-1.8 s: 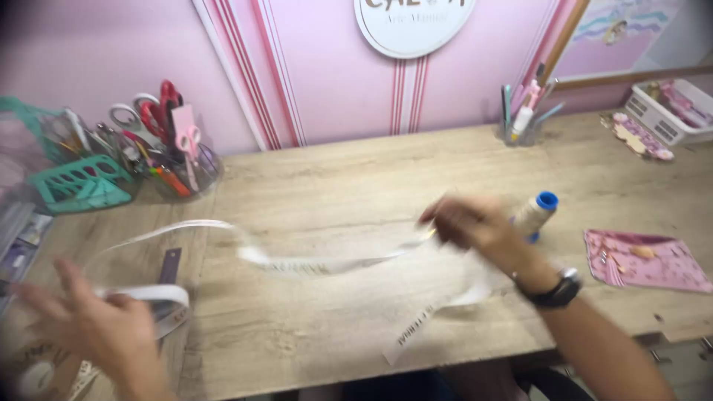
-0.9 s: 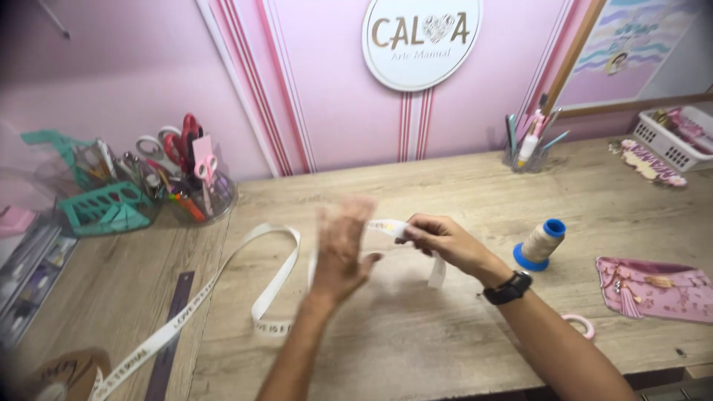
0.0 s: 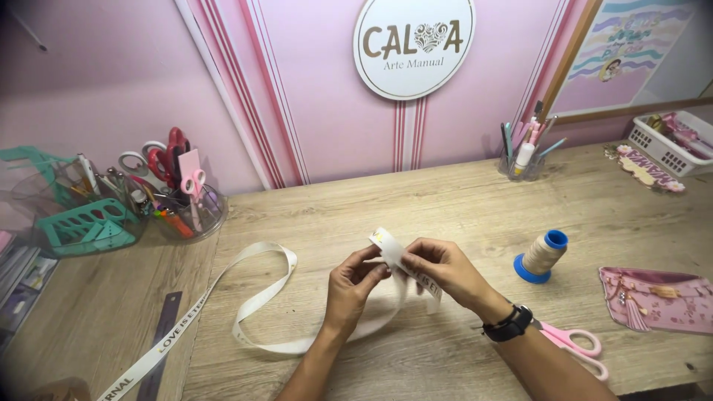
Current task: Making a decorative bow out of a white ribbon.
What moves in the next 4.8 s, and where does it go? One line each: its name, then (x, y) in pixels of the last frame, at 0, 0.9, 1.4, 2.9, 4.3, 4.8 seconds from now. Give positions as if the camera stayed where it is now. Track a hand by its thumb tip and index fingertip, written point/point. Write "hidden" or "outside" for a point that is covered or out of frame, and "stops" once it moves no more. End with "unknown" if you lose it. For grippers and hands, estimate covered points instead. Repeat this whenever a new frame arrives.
white printed ribbon: (390, 252) (383, 278) (390, 234) (405, 260) (383, 270) (390, 265)
left hand: (386, 267)/(383, 245) (364, 255)/(361, 251) (378, 266)/(365, 246) (371, 261)/(374, 250) (388, 269)/(370, 264) (391, 272)/(377, 266)
right hand: (403, 259)/(400, 264) (413, 256)/(402, 247) (425, 243)/(421, 230) (399, 256)/(407, 254) (393, 265)/(397, 262) (395, 262)/(398, 263)

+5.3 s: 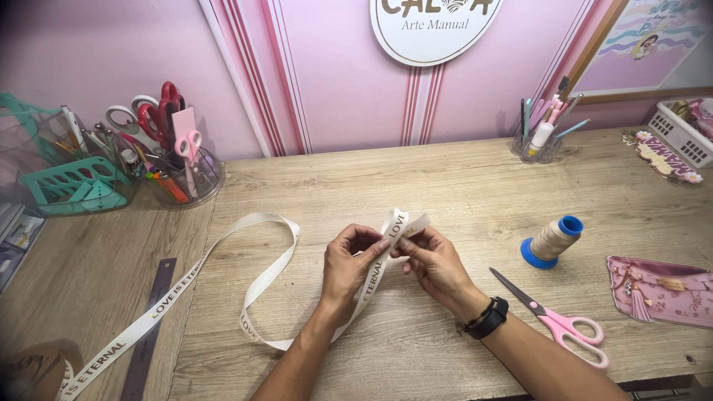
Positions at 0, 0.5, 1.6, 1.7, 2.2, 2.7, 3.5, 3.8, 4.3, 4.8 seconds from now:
left hand: (394, 242)/(381, 235) (392, 243)/(379, 230) (386, 249)/(388, 233) (389, 249)/(389, 234) (386, 243)/(384, 236) (387, 243)/(382, 236) (385, 238)/(381, 234) (380, 238)/(378, 233) (394, 244)/(382, 232) (381, 238)/(369, 222)
right hand: (398, 238)/(401, 233) (399, 237)/(399, 232) (399, 240)/(398, 229) (399, 240)/(398, 227) (396, 237)/(397, 236) (395, 246)/(400, 236) (402, 239)/(411, 235) (387, 260)/(390, 232) (401, 235)/(407, 226) (394, 244)/(394, 235)

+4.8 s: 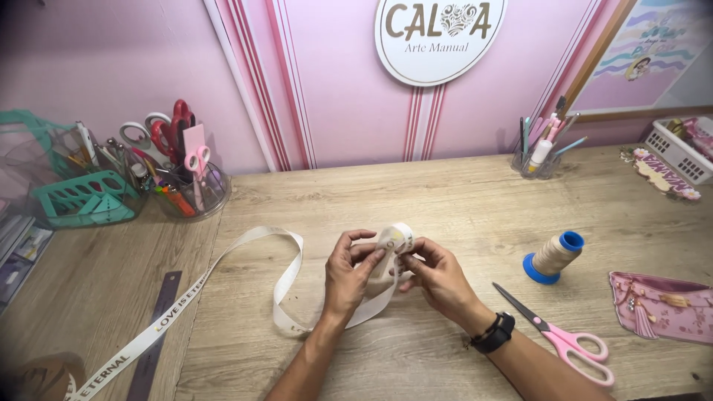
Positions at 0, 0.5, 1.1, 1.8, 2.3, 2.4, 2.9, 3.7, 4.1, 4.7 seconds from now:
white printed ribbon: (394, 243) (393, 247) (393, 244) (399, 244) (391, 252) (392, 250) (396, 251) (399, 252) (403, 252) (392, 219)
left hand: (386, 252)/(375, 236) (393, 262)/(377, 235) (393, 261)/(385, 245) (395, 264)/(395, 251) (385, 255)/(384, 253) (387, 256)/(385, 255) (394, 260)/(390, 256) (396, 260)/(387, 254) (395, 267)/(388, 263) (388, 227)/(385, 223)
right hand: (399, 258)/(398, 249) (395, 254)/(398, 252) (404, 254)/(402, 251) (397, 252)/(398, 245) (394, 259)/(394, 254) (394, 260)/(393, 254) (393, 261)/(395, 255) (391, 266)/(395, 254) (390, 268)/(394, 255) (424, 231)/(428, 226)

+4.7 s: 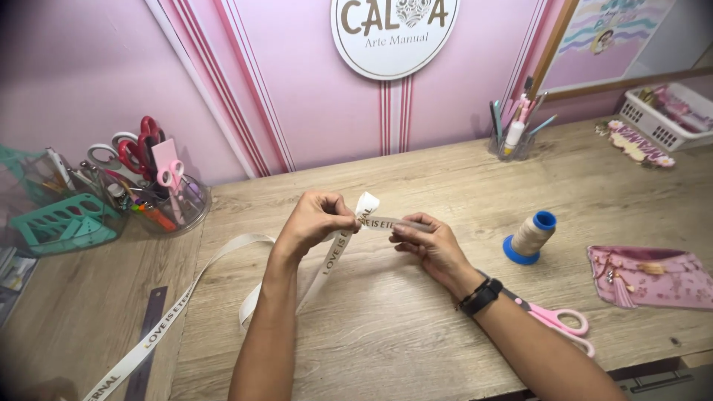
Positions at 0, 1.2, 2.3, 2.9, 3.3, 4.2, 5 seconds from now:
white printed ribbon: (363, 219) (352, 256) (365, 245) (376, 251) (379, 251) (385, 247) (388, 235)
large pink-handled scissors: (540, 314) (536, 312) (445, 324) (405, 313) (383, 307) (403, 303) (409, 311)
blue spool of beige thread: (530, 237) (530, 237) (530, 237) (530, 237) (530, 237) (530, 237) (514, 240)
left hand: (358, 228)/(354, 225) (352, 264)/(342, 265) (362, 249)/(352, 246) (368, 259)/(362, 254) (373, 261)/(370, 255) (383, 255)/(374, 251) (392, 244)/(381, 246)
right hand: (398, 227)/(402, 222) (562, 339)/(559, 321) (456, 345)/(452, 328) (415, 350)/(410, 299) (391, 345)/(385, 296) (433, 318)/(416, 293) (499, 249)/(518, 215)

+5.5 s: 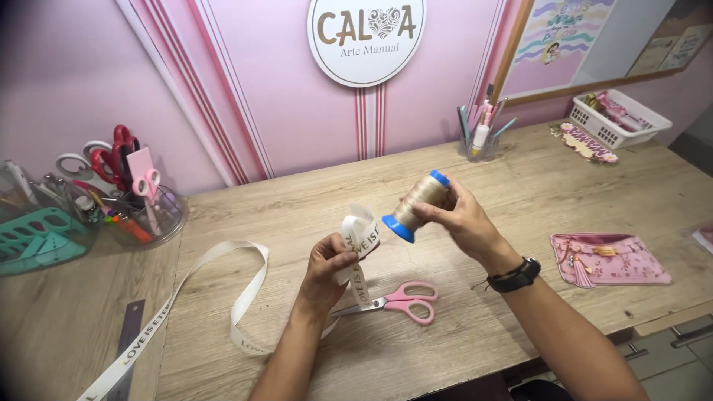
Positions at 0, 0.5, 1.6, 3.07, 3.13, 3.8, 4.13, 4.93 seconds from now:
white printed ribbon: (359, 239) (379, 261) (290, 237) (115, 312) (96, 323) (78, 319) (73, 325) (223, 248)
large pink-handled scissors: (389, 302) (389, 302) (388, 304) (442, 307) (442, 307) (439, 296) (466, 307) (474, 247)
blue spool of beige thread: (418, 205) (415, 231) (470, 194) (527, 199) (532, 196) (531, 182) stops
left hand: (360, 254)/(344, 255) (381, 281)/(364, 274) (291, 244)/(282, 239) (75, 336)/(102, 331) (67, 340)/(73, 346) (41, 343)/(38, 359) (38, 334)/(29, 358) (221, 267)/(199, 245)
right hand: (412, 210)/(418, 184) (409, 244)/(397, 196) (416, 312)/(408, 298) (515, 186)/(534, 187) (521, 179)/(540, 182) (465, 296)/(462, 289) (478, 329)/(484, 340) (483, 251)/(488, 243)

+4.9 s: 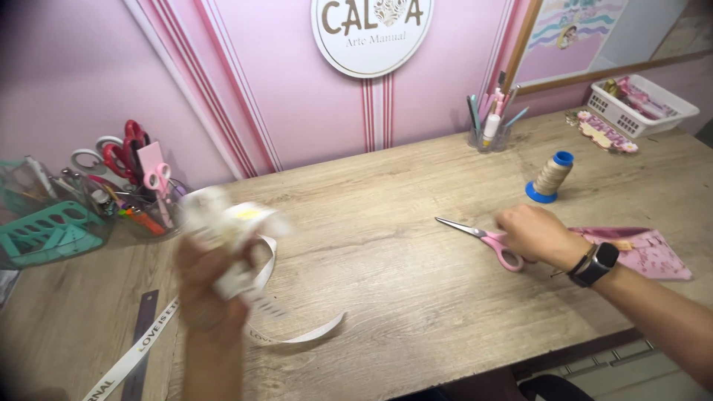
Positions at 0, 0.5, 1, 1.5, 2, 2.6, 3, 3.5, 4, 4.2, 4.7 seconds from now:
white printed ribbon: (232, 234) (245, 166) (289, 156) (341, 151) (343, 150) (330, 150) (319, 150) (344, 157) (363, 163) (377, 179) (398, 197)
large pink-handled scissors: (487, 237) (489, 201) stops
left hand: (230, 253)/(209, 230) (238, 164)/(228, 171) (289, 149)/(277, 154) (342, 146)/(328, 150) (344, 155)/(332, 158) (331, 145)/(319, 151) (317, 142)/(307, 150) (346, 159)/(332, 161) (361, 184)/(355, 186) (368, 193)/(361, 195) (383, 204)/(365, 208)
right hand: (496, 242)/(502, 234) (380, 189)/(363, 203) (416, 98)/(407, 108) (363, 141)/(360, 151) (358, 146)/(358, 152) (357, 140)/(341, 153) (350, 152)/(351, 158) (356, 155)/(357, 157) (368, 172)/(374, 168) (368, 166)/(373, 163) (381, 193)/(381, 186)

